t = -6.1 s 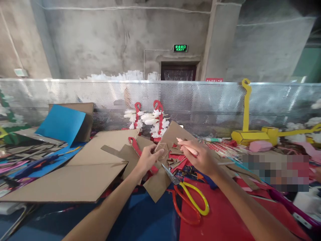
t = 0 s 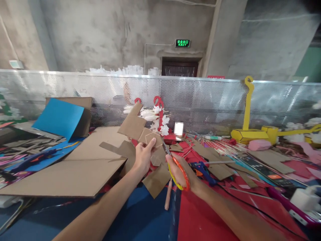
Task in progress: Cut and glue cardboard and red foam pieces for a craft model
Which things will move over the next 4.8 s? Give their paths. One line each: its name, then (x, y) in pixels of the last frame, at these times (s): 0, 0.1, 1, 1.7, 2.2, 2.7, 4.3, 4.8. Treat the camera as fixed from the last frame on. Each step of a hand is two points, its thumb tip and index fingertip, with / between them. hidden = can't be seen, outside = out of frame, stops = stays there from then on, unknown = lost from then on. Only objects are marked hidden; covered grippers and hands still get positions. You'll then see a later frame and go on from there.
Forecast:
scissors with red and yellow handles: (176, 169) (176, 169) (179, 167) (179, 168) (178, 168) (179, 169) hidden (183, 166)
notched brown cardboard piece: (136, 127) (141, 127) (145, 122) (144, 122) (145, 123) (147, 123) (155, 121) (163, 124)
left hand: (157, 139)/(154, 142) (160, 140)/(157, 144) (155, 139)/(152, 135) (155, 138)/(152, 135) (155, 139)/(153, 135) (158, 140)/(156, 137) (152, 140)/(152, 139) (158, 141)/(157, 141)

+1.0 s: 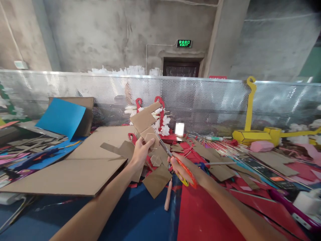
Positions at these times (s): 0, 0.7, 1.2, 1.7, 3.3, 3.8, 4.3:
notched brown cardboard piece: (146, 122) (145, 122) (146, 123) (148, 123) (156, 122) (164, 124) (163, 124)
left hand: (155, 139)/(152, 135) (155, 139)/(152, 135) (156, 139)/(153, 135) (158, 141)/(156, 137) (153, 140)/(152, 139) (158, 141)/(158, 141) (158, 141)/(158, 141)

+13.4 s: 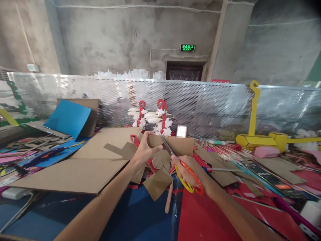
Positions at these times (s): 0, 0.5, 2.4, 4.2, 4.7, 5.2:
scissors with red and yellow handles: (184, 171) (181, 172) (190, 167) hidden (186, 167) (192, 193)
notched brown cardboard piece: (177, 145) (175, 147) (183, 154) stops
left hand: (163, 145)/(155, 136) (160, 141)/(154, 136) (162, 143)/(160, 142) (165, 147)/(162, 147) (163, 147)/(160, 148) (161, 147)/(157, 147)
right hand: (171, 166)/(172, 159) (169, 156)/(179, 173) (179, 160)/(183, 164) unknown

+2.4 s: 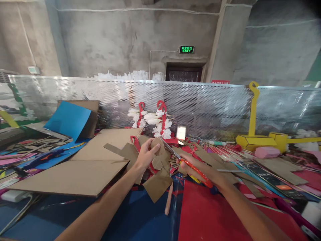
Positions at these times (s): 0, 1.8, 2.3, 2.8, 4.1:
scissors with red and yellow handles: (190, 169) hidden (185, 168) (192, 195) (192, 201)
small cardboard hexagon cutout: (157, 146) (158, 149) (157, 149) (156, 150) (165, 149)

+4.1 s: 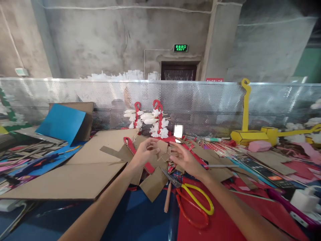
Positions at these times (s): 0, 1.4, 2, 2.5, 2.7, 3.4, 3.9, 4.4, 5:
scissors with red and yellow handles: (190, 197) (190, 197) (190, 197) (190, 197) (190, 197) (190, 197) (190, 197) (190, 198) (176, 165)
cardboard hexagon template: (155, 163) (169, 154) (169, 158) (170, 157) (171, 158) (174, 157) (159, 159) (155, 160) (155, 160)
small cardboard hexagon cutout: (162, 148) (170, 153) (170, 156) (171, 156) (172, 156) (175, 157) (160, 152) (150, 150) (153, 145)
left hand: (160, 149)/(159, 143) (172, 163)/(174, 143) (172, 165)/(176, 148) (168, 163)/(176, 150) (167, 163)/(176, 154) (175, 159)/(174, 152) (159, 155)/(159, 150) (151, 150)/(150, 150) (156, 142)/(153, 143)
right hand: (170, 157)/(169, 144) (172, 157)/(171, 148) (171, 159)/(170, 149) (172, 162)/(170, 149) (172, 162)/(170, 149) (180, 163)/(174, 147) (172, 161)/(171, 156) (189, 199)/(187, 191) (167, 163)/(170, 162)

